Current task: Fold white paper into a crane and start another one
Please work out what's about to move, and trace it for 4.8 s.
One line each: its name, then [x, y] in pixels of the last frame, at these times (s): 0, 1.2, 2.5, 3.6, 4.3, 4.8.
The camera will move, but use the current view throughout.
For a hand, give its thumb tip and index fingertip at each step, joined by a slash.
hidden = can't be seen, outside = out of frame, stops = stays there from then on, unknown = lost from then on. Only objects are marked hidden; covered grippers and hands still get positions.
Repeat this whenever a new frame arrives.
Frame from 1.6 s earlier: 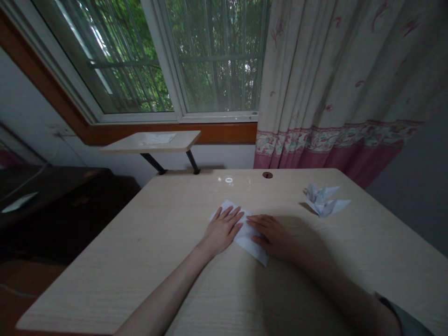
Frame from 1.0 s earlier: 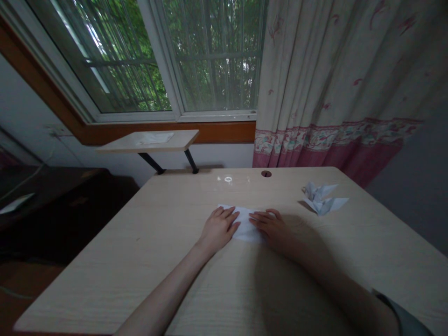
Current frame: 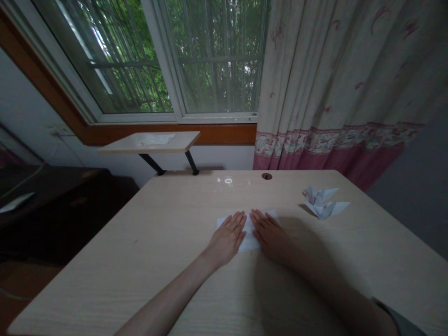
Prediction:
left hand: [245, 233]/[248, 218] [246, 237]/[244, 215] [242, 231]/[245, 231] [229, 215]/[234, 208] [238, 224]/[241, 205] [245, 243]/[244, 216]
right hand: [258, 232]/[250, 217] [254, 237]/[251, 215] [259, 239]/[252, 220] [265, 218]/[256, 206] [262, 217]/[268, 196] [264, 217]/[272, 205]

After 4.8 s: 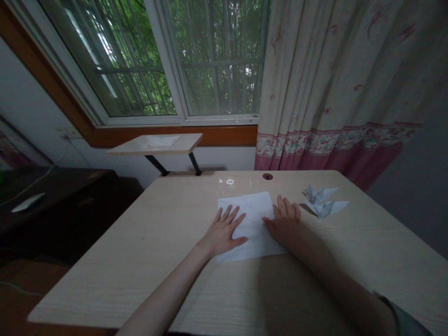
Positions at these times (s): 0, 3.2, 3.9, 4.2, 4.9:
white paper sheet: [249, 225] [236, 235] [236, 240] [241, 240] [247, 231]
left hand: [247, 241]/[246, 215] [211, 202]/[218, 195] [232, 215]/[237, 205] [237, 221]/[241, 211] [243, 227]/[249, 217]
right hand: [265, 216]/[273, 205] [259, 235]/[244, 222] [248, 253]/[240, 238] [251, 241]/[243, 236] [256, 238]/[250, 220]

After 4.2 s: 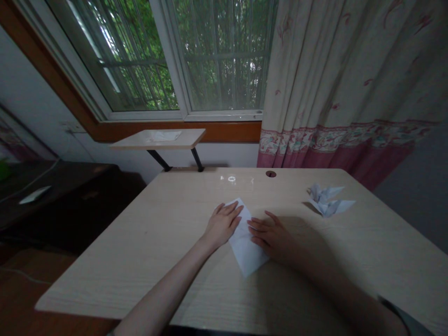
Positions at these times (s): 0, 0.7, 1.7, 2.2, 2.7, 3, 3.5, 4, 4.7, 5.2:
white paper sheet: [243, 237] [249, 228] [248, 227] [248, 226] [250, 224] [253, 218] [255, 214] [256, 219] stops
left hand: [239, 218]/[244, 208] [246, 224]/[252, 214] [243, 228]/[245, 211] [242, 226]/[244, 214] [244, 226]/[247, 219] [242, 232]/[247, 219] [234, 216]/[240, 208] [235, 214]/[240, 204] [237, 217]/[241, 213] [243, 225]/[244, 216]
right hand: [253, 238]/[245, 233] [258, 236]/[253, 217] [258, 253]/[251, 219] [257, 248]/[252, 226] [260, 241]/[259, 238] [264, 229]/[261, 231] [272, 215]/[267, 208] [281, 212]/[272, 210] [277, 219]/[266, 215] [274, 221]/[266, 222]

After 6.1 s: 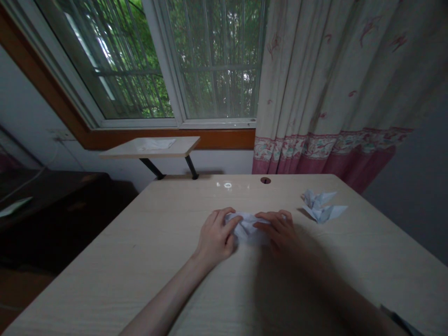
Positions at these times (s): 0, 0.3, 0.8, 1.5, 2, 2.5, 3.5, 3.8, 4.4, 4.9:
white paper sheet: [250, 229] [250, 229] [253, 229] [249, 225] [249, 224] [248, 224] [248, 219] [250, 217] [246, 220] [246, 221]
left hand: [229, 233]/[242, 218] [225, 229]/[242, 216] [224, 227]/[240, 211] [230, 222]/[227, 204] [234, 223]/[232, 204] [235, 228]/[230, 201] [237, 225]/[231, 208] [240, 232]/[236, 208] [247, 237]/[224, 203] [240, 224]/[229, 205]
right hand: [274, 237]/[255, 226] [279, 231]/[257, 220] [279, 223]/[266, 209] [270, 223]/[265, 214] [266, 227]/[260, 210] unknown

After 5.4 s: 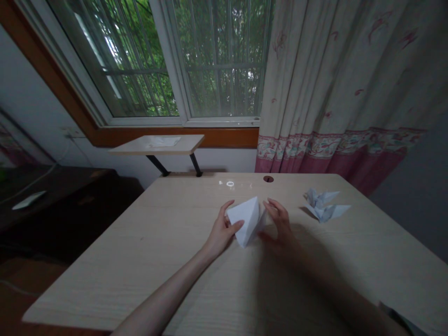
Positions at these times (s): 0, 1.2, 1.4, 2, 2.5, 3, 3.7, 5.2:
white paper sheet: [246, 220] [250, 223] [249, 219] [248, 216] [249, 224] [247, 228] [251, 238] [249, 240]
left hand: [244, 221]/[233, 203] [241, 219]/[236, 203] [241, 218]/[231, 201] [240, 218]/[234, 206] [234, 213]/[231, 204] [233, 212]/[230, 204] [232, 223]/[240, 206] [228, 215]/[233, 210]
right hand: [259, 231]/[264, 206] [268, 223]/[261, 221] [267, 226]/[257, 222] [265, 230]/[254, 222] [273, 219]/[265, 207] [268, 231]/[259, 218] [272, 221]/[265, 217] [282, 216]/[275, 210]

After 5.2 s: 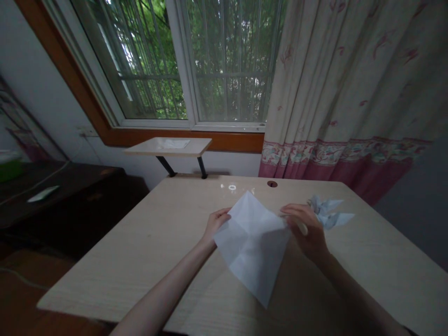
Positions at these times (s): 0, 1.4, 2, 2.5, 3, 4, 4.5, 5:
white paper sheet: [253, 243] [254, 246] [251, 239] [252, 233] [251, 235] [249, 250] [249, 246] [255, 240]
left hand: [232, 218]/[237, 213] [236, 217]/[242, 211] [232, 214]/[236, 207] [228, 213]/[232, 204] [233, 213]/[236, 207] [234, 212]/[243, 226] [238, 216]/[243, 223] [250, 241]/[252, 223]
right hand: [286, 220]/[279, 214] [262, 237]/[256, 233] [284, 212]/[283, 205] [284, 215]/[278, 206] [275, 224]/[268, 215] [263, 241]/[255, 238] [259, 250]/[250, 237] [262, 257]/[254, 229]

